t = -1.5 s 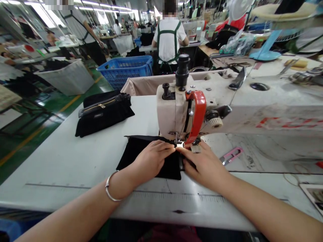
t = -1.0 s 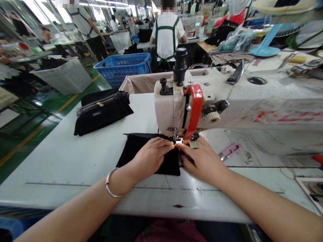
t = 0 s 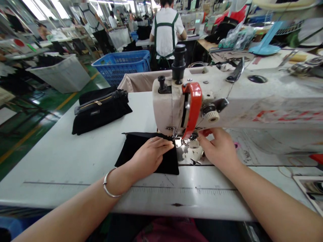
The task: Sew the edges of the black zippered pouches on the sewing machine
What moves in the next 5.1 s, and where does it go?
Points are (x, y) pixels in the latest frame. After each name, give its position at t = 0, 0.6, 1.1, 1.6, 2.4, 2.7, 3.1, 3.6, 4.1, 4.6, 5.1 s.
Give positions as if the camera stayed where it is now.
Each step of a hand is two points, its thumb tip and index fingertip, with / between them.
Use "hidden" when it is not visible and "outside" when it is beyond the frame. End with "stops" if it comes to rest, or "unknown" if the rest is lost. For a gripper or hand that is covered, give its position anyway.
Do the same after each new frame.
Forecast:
black zippered pouch: (147, 153) (149, 151) (149, 152) (148, 151) (150, 144) (151, 144) (150, 144) (149, 137) (148, 137) (148, 136) (149, 134)
metal swing-out seam guide: (199, 155) (196, 150) (192, 145) stops
left hand: (161, 153)/(175, 146) (170, 172)/(177, 157) (168, 162)/(178, 153) (166, 158)/(179, 153) (168, 160)/(175, 158) (169, 158)/(175, 157) (173, 161)/(177, 159) (170, 156)/(176, 155) (169, 155)/(175, 154) (166, 154)/(174, 155) (168, 148)/(174, 151)
right hand: (198, 134)/(200, 136) (198, 153)/(192, 147) (184, 171)/(176, 169) (183, 173)/(175, 172) (191, 168)/(183, 170) (186, 169)/(177, 166) (186, 169)/(178, 165) (184, 167)/(175, 159) (188, 161)/(177, 154) (189, 160)/(177, 155) (186, 158)/(177, 152)

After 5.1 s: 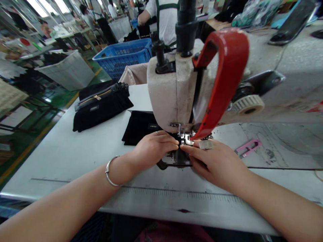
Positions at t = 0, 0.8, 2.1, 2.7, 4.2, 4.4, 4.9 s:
black zippered pouch: (151, 130) (149, 123) (157, 175) (158, 170) stops
left hand: (172, 146)/(180, 149) (165, 137)/(175, 134) (172, 159)/(180, 156) (177, 219)/(186, 205) (176, 217)/(187, 214) (178, 218)/(186, 216) (173, 220)/(183, 217)
right hand: (193, 156)/(183, 149) (192, 155)/(183, 149) (187, 168)/(176, 157) (189, 218)/(185, 216) (192, 227)/(187, 223) (195, 229)/(193, 229) (190, 223)/(185, 220)

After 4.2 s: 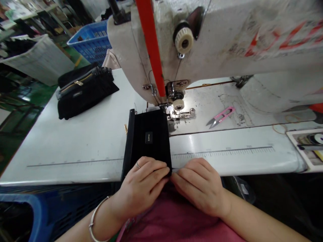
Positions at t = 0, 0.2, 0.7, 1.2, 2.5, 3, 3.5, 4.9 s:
black zippered pouch: (148, 145) (149, 145) (148, 144) (147, 139) (144, 107) (143, 103) (139, 103) (140, 127)
left hand: (164, 175)/(172, 171) (166, 175)/(171, 173) (161, 179)/(170, 175) (161, 174)/(169, 171) (162, 122)/(166, 122) (160, 116)/(164, 117) (160, 124)/(161, 120) (164, 140)/(169, 130)
right hand: (177, 181)/(172, 177) (179, 181)/(177, 181) (175, 177)/(170, 176) (175, 174)/(168, 171) (172, 129)/(168, 123) (172, 128)/(169, 123) (172, 128)/(167, 123) (178, 131)/(167, 126)

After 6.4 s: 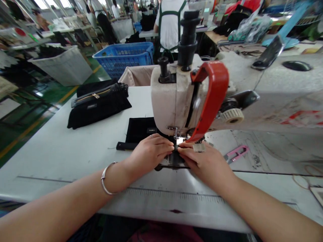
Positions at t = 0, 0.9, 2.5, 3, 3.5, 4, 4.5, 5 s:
black zippered pouch: (98, 104) (98, 104) (98, 104) (98, 104) (99, 103) (76, 176) (106, 203) outside
left hand: (172, 150)/(176, 151) (171, 143)/(174, 144) (3, 196)/(11, 181) (89, 124)/(88, 118) (84, 121)/(84, 116) (97, 160)/(100, 152) (123, 180)/(119, 166) outside/(127, 204)

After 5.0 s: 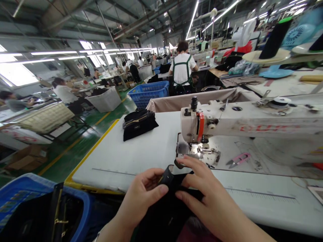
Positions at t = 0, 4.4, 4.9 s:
black zippered pouch: (169, 198) (172, 158) (172, 157)
left hand: (168, 187)/(168, 176) (185, 158)/(194, 154) (183, 158)/(195, 154)

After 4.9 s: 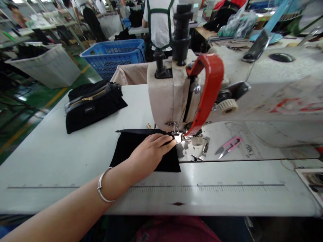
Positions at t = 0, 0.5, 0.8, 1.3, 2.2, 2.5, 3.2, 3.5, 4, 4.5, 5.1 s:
black zippered pouch: (146, 151) (146, 151) (146, 150) (146, 151) (146, 148) (145, 149) (145, 141) (146, 141) (146, 140) (145, 131) (144, 122)
metal swing-out seam guide: (203, 150) (203, 150) (202, 150) (202, 150) (193, 140) (193, 140) (193, 140) (193, 140) (193, 140) (193, 140) hidden
left hand: (162, 150)/(177, 144) (163, 150)/(177, 143) (163, 149)/(177, 141) (163, 151)/(176, 144) (165, 162)/(177, 150) (169, 159)/(177, 149) (169, 158)/(176, 153) (169, 160)/(176, 158) (170, 165)/(177, 161) (168, 149)/(173, 149) (166, 136)/(170, 137)

